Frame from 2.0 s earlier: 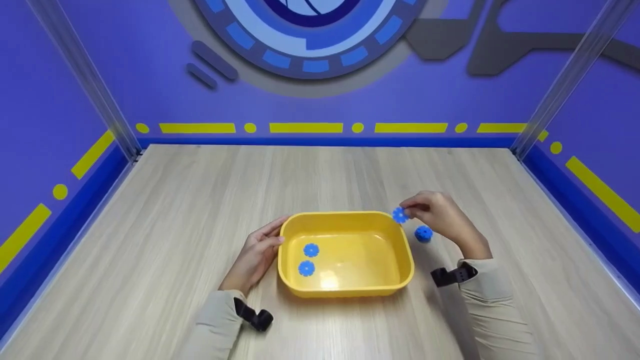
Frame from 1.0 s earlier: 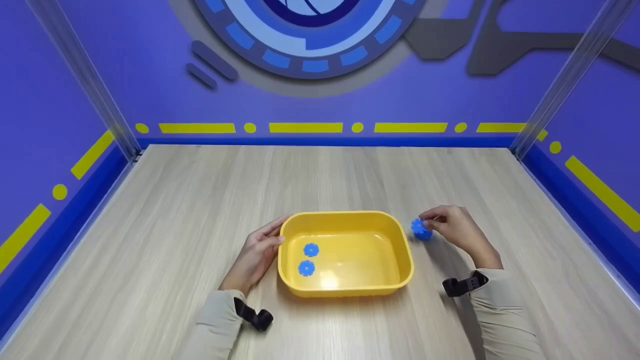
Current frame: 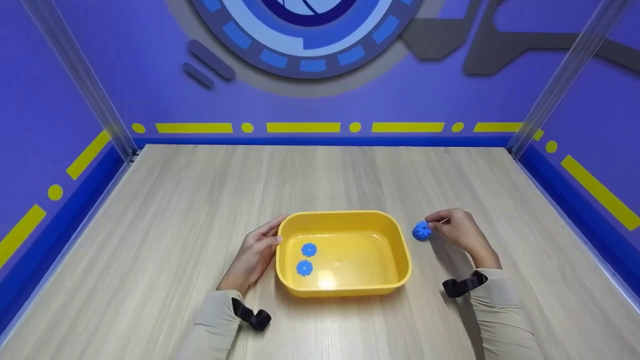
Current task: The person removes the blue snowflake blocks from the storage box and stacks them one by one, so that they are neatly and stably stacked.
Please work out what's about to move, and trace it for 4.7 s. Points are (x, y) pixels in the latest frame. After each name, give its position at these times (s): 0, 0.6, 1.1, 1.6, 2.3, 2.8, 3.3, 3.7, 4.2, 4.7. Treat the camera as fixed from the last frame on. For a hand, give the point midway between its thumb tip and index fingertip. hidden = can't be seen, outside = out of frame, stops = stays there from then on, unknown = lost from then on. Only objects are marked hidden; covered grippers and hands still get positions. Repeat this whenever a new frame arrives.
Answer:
right hand: (431, 226) (431, 227) (429, 221) (414, 214) (375, 214) (340, 230) (319, 247) (312, 254) (316, 256) (320, 257)

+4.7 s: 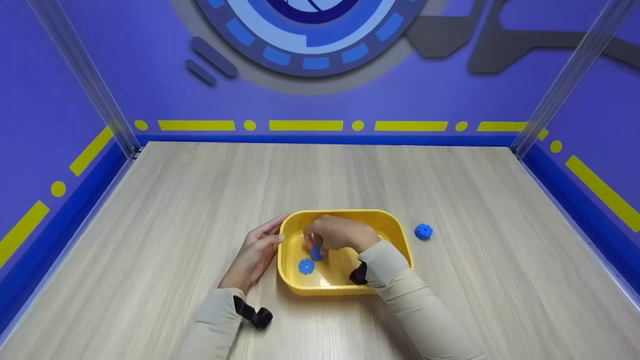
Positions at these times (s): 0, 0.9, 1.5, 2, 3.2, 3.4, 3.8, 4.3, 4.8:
blue snowflake block: (317, 252) (327, 246) (341, 234) (356, 227) (399, 221) (405, 220) (418, 221) (425, 224) (425, 227)
right hand: (322, 255) (329, 246) (342, 235) (358, 228) (405, 222) (413, 221) (424, 222) (433, 224) (433, 226)

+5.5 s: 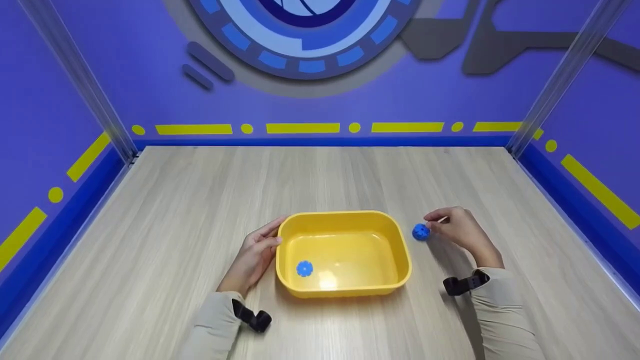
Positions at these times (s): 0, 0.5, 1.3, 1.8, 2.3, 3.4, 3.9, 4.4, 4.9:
blue snowflake block: (304, 268) (304, 268) (304, 268) (304, 268) (304, 268) (311, 264) (323, 249) (340, 235) (364, 225)
right hand: (430, 226) (410, 220) (346, 231) (320, 251) (308, 266) (315, 264) (327, 248) (345, 234) (369, 224)

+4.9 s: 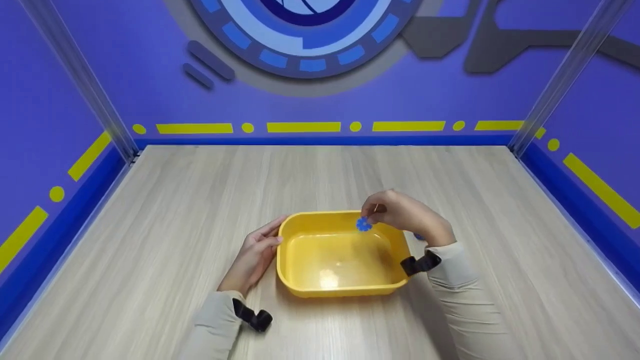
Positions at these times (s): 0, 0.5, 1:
blue snowflake block: (364, 224) (389, 218) (410, 220)
right hand: (369, 224) (395, 220) (416, 220)

